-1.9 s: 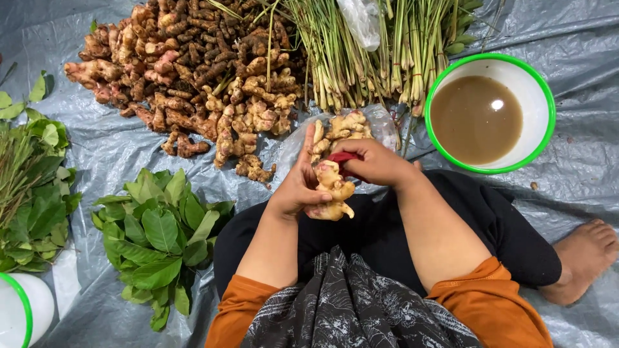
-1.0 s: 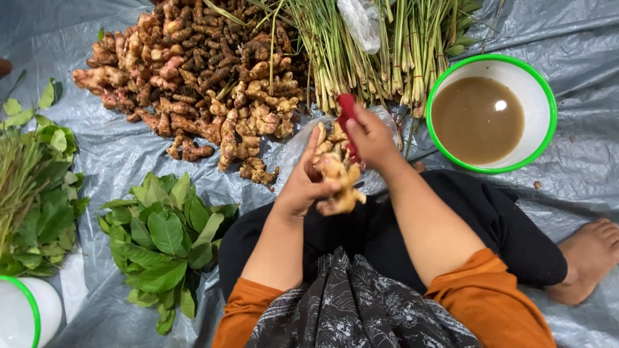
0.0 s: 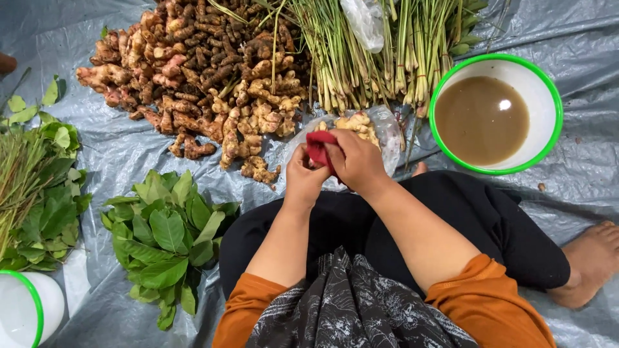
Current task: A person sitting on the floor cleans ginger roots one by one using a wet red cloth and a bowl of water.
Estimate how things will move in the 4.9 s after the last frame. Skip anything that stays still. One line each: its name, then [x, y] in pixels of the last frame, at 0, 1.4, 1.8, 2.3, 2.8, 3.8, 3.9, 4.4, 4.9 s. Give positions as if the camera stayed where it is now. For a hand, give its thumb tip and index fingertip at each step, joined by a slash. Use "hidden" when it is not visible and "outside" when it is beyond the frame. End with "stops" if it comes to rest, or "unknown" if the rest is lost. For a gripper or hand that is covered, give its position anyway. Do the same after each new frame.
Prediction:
red cloth: [321, 148] [388, 117] [321, 140] [398, 130] [353, 141] [389, 125] [348, 130] [349, 134] [365, 137]
pale knobby ginger root: [317, 159] [331, 140] [311, 156] [309, 131] [330, 144] [334, 146] [334, 160] [333, 162] [350, 156]
left hand: [335, 160]/[320, 154] [320, 152]/[320, 148] [311, 156]/[313, 152] [314, 144]/[312, 133] [341, 164]/[324, 157] [346, 169]/[330, 159] [361, 181]/[344, 164] stops
right hand: [327, 146]/[326, 133] [416, 100]/[389, 108] [321, 156]/[321, 139] [428, 110]/[399, 101] [337, 154]/[341, 139] [402, 118]/[374, 96] [345, 153]/[347, 100] [336, 150]/[344, 106] [377, 112]/[362, 133]

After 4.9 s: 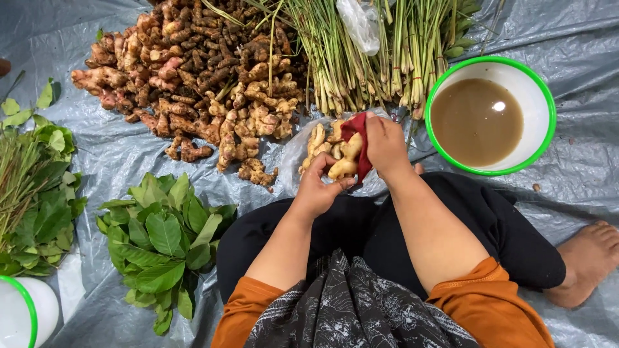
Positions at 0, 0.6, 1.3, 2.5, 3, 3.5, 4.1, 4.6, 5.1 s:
red cloth: [359, 138] [352, 145] [375, 122] [404, 101] [392, 89] [393, 87] [331, 99] [337, 102] [327, 107]
pale knobby ginger root: [345, 158] [333, 176] [340, 142] [336, 146] stops
left hand: [357, 183]/[342, 166] [323, 157]/[342, 160] [323, 152]/[315, 144] [397, 195]/[386, 167] [386, 196]/[380, 172] [386, 202]/[380, 179] [264, 147]/[260, 144] [264, 133]/[272, 138] [255, 126]/[269, 132]
right hand: [370, 114]/[356, 134] [341, 159]/[335, 135] [397, 87]/[371, 106] [443, 92]/[419, 85] [428, 75]/[409, 62] [426, 75]/[409, 57] [343, 88]/[331, 88] [352, 84]/[337, 85] [332, 110]/[339, 74]

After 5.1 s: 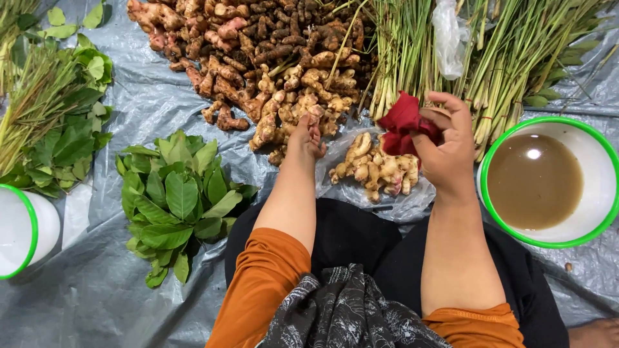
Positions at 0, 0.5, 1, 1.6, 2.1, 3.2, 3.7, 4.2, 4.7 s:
red cloth: [406, 124] [418, 135] [431, 174] [422, 184] [411, 168] [437, 149] [419, 166] [468, 135] [403, 169]
tan branched ginger root: [309, 108] [329, 105] [380, 153] [379, 167] [375, 162] [386, 155] [397, 162] [382, 140] [380, 167]
left hand: [303, 113]/[315, 123] [318, 127]/[329, 137] [375, 164]/[360, 160] [383, 181]/[366, 168] [372, 165]/[357, 160] [374, 166]/[357, 159] [390, 175]/[371, 166] [368, 151]/[355, 149] [389, 180]/[373, 167]
right hand: [410, 128]/[433, 94] [412, 137]/[443, 102] [433, 153]/[452, 111] [417, 175]/[411, 148] [414, 165]/[403, 138] [472, 133]/[447, 128] [446, 136]/[428, 156] [466, 140]/[487, 114] [397, 148]/[404, 143]

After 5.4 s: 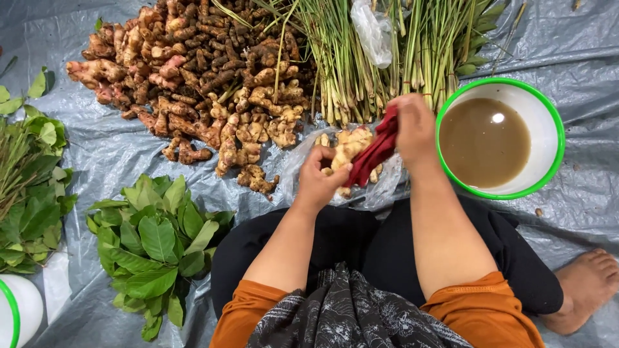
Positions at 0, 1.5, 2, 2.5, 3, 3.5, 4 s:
red cloth: [375, 147] [354, 138] [379, 120] [375, 131] [346, 160] [379, 141] [356, 159]
tan branched ginger root: [348, 150] [330, 157] [360, 156] [355, 166] [332, 161] [345, 157] [340, 169]
left hand: [351, 168]/[338, 159] [349, 161]/[331, 161] [351, 170]/[342, 151] [350, 167]/[343, 147] [347, 175]/[336, 165] [347, 168]/[329, 153] [354, 179]/[343, 165]
right hand: [406, 98]/[388, 107] [362, 121]/[377, 94] [385, 118]/[389, 103] [402, 113]/[384, 113] [339, 143]/[348, 146] [377, 117]/[355, 121] [361, 136]/[344, 139]

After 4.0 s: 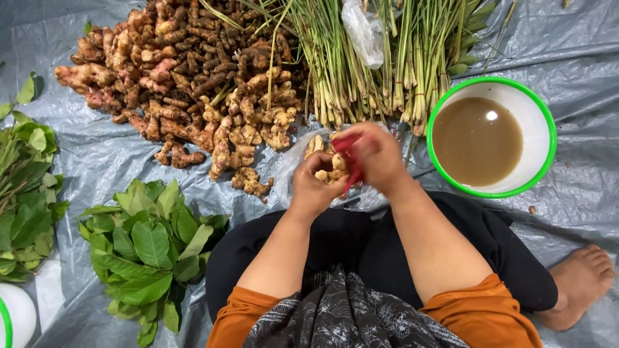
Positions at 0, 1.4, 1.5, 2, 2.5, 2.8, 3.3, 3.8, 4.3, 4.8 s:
red cloth: [349, 158] [351, 153] [358, 147] [343, 157] [388, 126] [349, 138] [351, 146] [352, 132] [356, 140] [359, 133]
tan branched ginger root: [335, 167] [341, 171] [343, 170] [325, 162] [337, 150] [329, 159] [339, 162] [338, 159] [342, 162] [329, 152]
left hand: [349, 177]/[337, 163] [352, 186]/[337, 165] [355, 184]/[343, 166] [340, 170]/[321, 156] [338, 165]/[316, 157] [343, 167]/[318, 166] [351, 173]/[331, 168] [352, 170]/[329, 169] [356, 174]/[332, 174] [316, 150]/[311, 143]
right hand: [353, 134]/[337, 138] [349, 123]/[355, 150] [362, 114]/[356, 143] [338, 132]/[341, 143] [395, 98]/[387, 109] [353, 116]/[353, 128] [357, 113]/[351, 129] [358, 118]/[355, 123] [360, 113]/[359, 137] [371, 126]/[347, 127]

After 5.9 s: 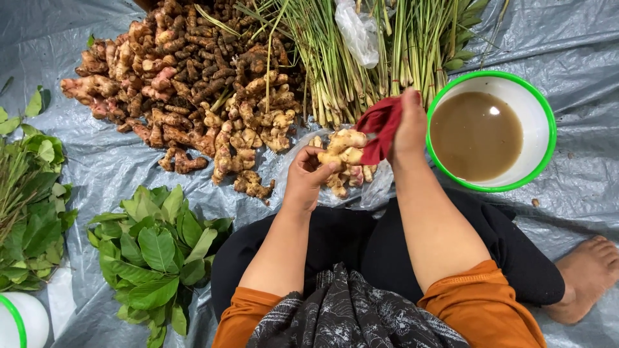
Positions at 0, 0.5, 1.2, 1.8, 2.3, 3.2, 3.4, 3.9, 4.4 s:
red cloth: [380, 129] [335, 142] [388, 109] [339, 149] [384, 113] [348, 145] [334, 152] [357, 135] [329, 152]
tan branched ginger root: [342, 150] [329, 172] [340, 148] [340, 173] [330, 148] [323, 148] [322, 148] [326, 147] [318, 150]
left hand: [337, 164]/[324, 155] [348, 178]/[335, 165] [335, 164]/[323, 150] [353, 179]/[341, 165] [329, 163]/[314, 155] stops
right hand: [409, 89]/[394, 103] [325, 143]/[334, 142] [420, 92]/[393, 86] [336, 133]/[347, 149] [409, 97]/[390, 101] [342, 151]/[341, 144] [331, 148]/[336, 144] [351, 138]/[345, 128] [324, 152]/[329, 147]

